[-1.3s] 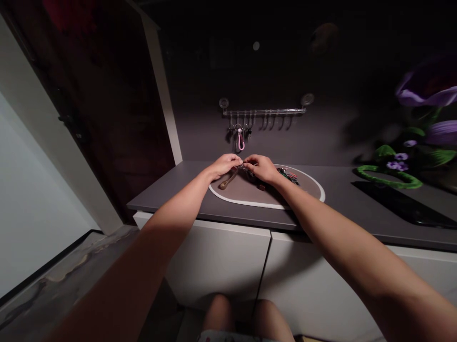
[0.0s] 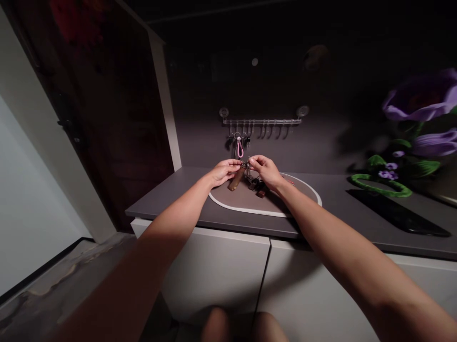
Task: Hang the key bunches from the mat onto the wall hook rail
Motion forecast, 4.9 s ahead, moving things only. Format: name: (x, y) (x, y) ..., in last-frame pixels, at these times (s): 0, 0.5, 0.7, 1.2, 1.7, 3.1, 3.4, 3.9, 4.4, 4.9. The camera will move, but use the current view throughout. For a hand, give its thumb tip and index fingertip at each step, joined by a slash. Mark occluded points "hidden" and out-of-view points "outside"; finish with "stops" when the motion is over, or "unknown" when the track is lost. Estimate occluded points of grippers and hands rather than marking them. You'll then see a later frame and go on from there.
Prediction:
key bunch with tan leather strap: (240, 175) (247, 170) (249, 165) (252, 143) (251, 143) (251, 147) stops
left hand: (241, 168)/(241, 163) (243, 168)/(242, 173) (242, 167)/(243, 172) (241, 167)/(242, 173) (241, 167)/(242, 173) (239, 174)/(239, 172) (241, 175)/(243, 170) (250, 173)/(251, 172) (248, 177)/(250, 176) (244, 175)/(246, 174)
right hand: (249, 160)/(249, 163) (255, 155)/(256, 160) (257, 148)/(257, 153) (259, 130)/(259, 131) (258, 131)/(258, 130) (255, 147)/(257, 144) (257, 158)/(256, 156) (260, 173)/(255, 171) (257, 174)/(255, 175) (256, 175)/(254, 175)

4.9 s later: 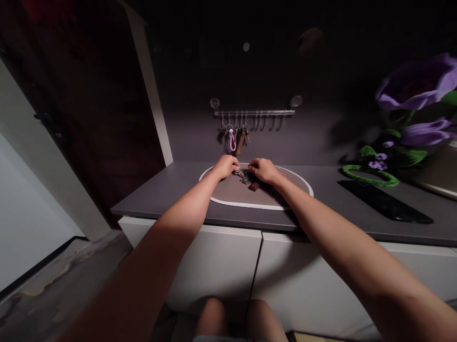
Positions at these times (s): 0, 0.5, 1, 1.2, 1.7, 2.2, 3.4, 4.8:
small silver key bunch: (239, 174) (242, 168) (243, 165) (245, 165) (248, 162) (257, 146) (252, 132) (253, 136)
left hand: (238, 168)/(240, 168) (242, 161)/(242, 161) (242, 156)/(242, 155) (243, 156)/(243, 155) (246, 155)/(246, 154) (246, 161)/(248, 165) (245, 163)/(246, 168) (246, 164)/(250, 165)
right hand: (250, 168)/(248, 168) (249, 168)/(247, 167) (244, 160)/(246, 160) (245, 159)/(246, 160) (249, 156)/(250, 158) (258, 143)/(261, 146) (256, 131)/(257, 127) (255, 140)/(259, 136)

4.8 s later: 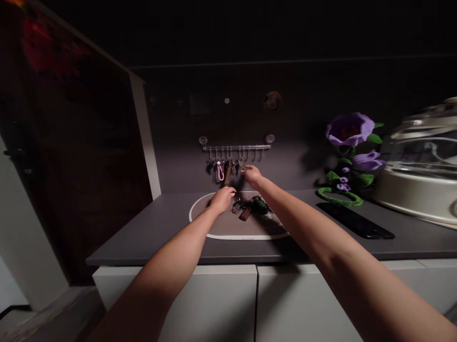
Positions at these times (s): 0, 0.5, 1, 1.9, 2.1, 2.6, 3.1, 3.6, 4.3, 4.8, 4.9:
key bunch with long black-headed key: (237, 206) (237, 206) (237, 206) (233, 200) (234, 198) (235, 196) (237, 196) (241, 193) (248, 167) (244, 165) (244, 165)
left hand: (233, 193)/(237, 193) (235, 199)/(243, 197) (232, 200)/(234, 201) (231, 188)/(231, 189) (230, 186)/(230, 186) (231, 184)/(231, 183) (233, 184)/(233, 183) (235, 184)/(236, 185) (238, 194)/(238, 200) stops
right hand: (240, 170)/(242, 166) (248, 185)/(246, 181) (246, 192)/(243, 189) (242, 195)/(238, 192) (240, 191)/(237, 188) (237, 189)/(234, 186) (238, 186)/(236, 186) (243, 182)/(243, 183) (251, 162)/(250, 161) (248, 155)/(248, 155) (247, 156)/(247, 156)

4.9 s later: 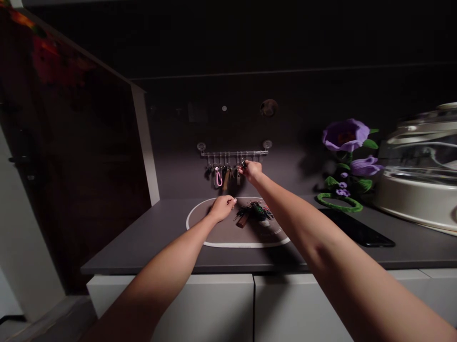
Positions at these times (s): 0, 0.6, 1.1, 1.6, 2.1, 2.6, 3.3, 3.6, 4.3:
key bunch with dark brown leather tag: (243, 218) (243, 218) (243, 218) (243, 218) (243, 218) (245, 212) (238, 209) (237, 201) (233, 197)
left hand: (236, 200)/(235, 207) (236, 199)/(236, 207) (235, 200)/(235, 207) (234, 202)/(236, 203) (240, 206)/(243, 204) (249, 219)/(240, 221) (238, 201)/(237, 206) (232, 193)/(238, 196) (224, 188)/(232, 189)
right hand: (245, 161)/(244, 161) (244, 166)/(244, 166) (243, 168)/(243, 168) (247, 174)/(247, 170) (250, 193)/(249, 189) (255, 209)/(250, 207) (253, 205)/(248, 204) (252, 203)/(247, 202) (245, 203)/(244, 202)

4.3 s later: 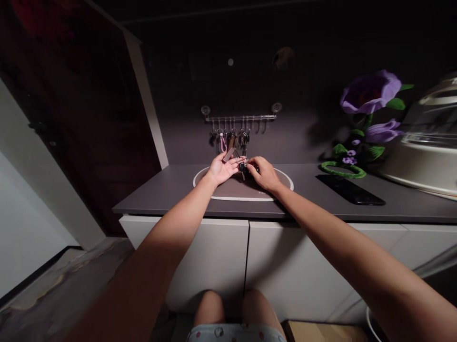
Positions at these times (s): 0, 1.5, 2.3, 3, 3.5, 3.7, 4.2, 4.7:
key bunch with dark brown leather tag: (237, 161) (261, 157) (256, 140) stops
left hand: (228, 152)/(237, 153) (248, 168)/(247, 169) (245, 166)/(245, 169) (243, 167)/(244, 170) (243, 166)/(243, 170) (242, 167)/(243, 170) (246, 171)/(248, 168) (262, 172)/(257, 175)
right hand: (248, 165)/(247, 165) (268, 145)/(266, 149) (259, 125)/(259, 128) (257, 126)/(257, 126) (257, 130)/(258, 131) (256, 132)/(257, 134) (261, 148)/(261, 145) (267, 167)/(266, 164)

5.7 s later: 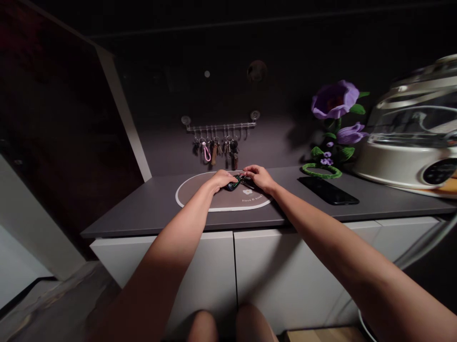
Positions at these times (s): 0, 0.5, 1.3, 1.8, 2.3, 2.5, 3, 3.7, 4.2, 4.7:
key bunch with dark green car fob: (236, 182) (234, 176) (231, 168) (233, 168) (235, 170) (237, 171) (240, 161) (241, 147) stops
left hand: (239, 182)/(236, 182) (235, 170)/(233, 170) (227, 160)/(232, 160) (228, 162)/(234, 161) (233, 165)/(232, 163) (237, 167)/(235, 164) (237, 164)/(233, 160) (229, 161)/(231, 166) stops
right hand: (245, 173)/(244, 171) (243, 173)/(242, 171) (244, 164)/(242, 164) (244, 165)/(244, 165) (247, 160)/(249, 163) (247, 157)/(249, 160) (244, 145)/(244, 150) (245, 133)/(247, 135) stops

